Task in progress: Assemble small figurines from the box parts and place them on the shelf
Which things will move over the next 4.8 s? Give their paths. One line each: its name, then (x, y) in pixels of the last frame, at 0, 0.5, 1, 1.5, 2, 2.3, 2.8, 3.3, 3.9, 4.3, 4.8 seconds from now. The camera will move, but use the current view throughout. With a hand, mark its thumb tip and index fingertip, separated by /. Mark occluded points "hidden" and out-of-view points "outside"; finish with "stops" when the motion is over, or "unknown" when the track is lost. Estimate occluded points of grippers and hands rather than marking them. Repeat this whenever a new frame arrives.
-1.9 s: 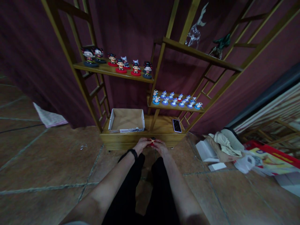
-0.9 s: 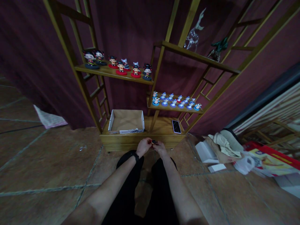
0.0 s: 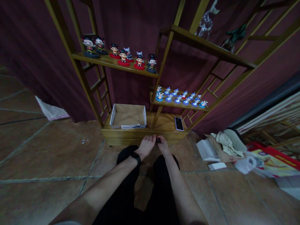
small red figurine with black hair: (157, 140) (157, 140) (154, 139) (154, 139) (153, 138) stops
right hand: (157, 143)/(157, 140) (157, 143)/(157, 140) (154, 141)/(154, 140) (155, 141)/(156, 141) (156, 139)/(155, 139) (156, 140)/(153, 139) (156, 139)/(153, 137) (155, 139)/(152, 138) (154, 139)/(152, 139) (154, 140)/(151, 140) (154, 139)/(153, 135)

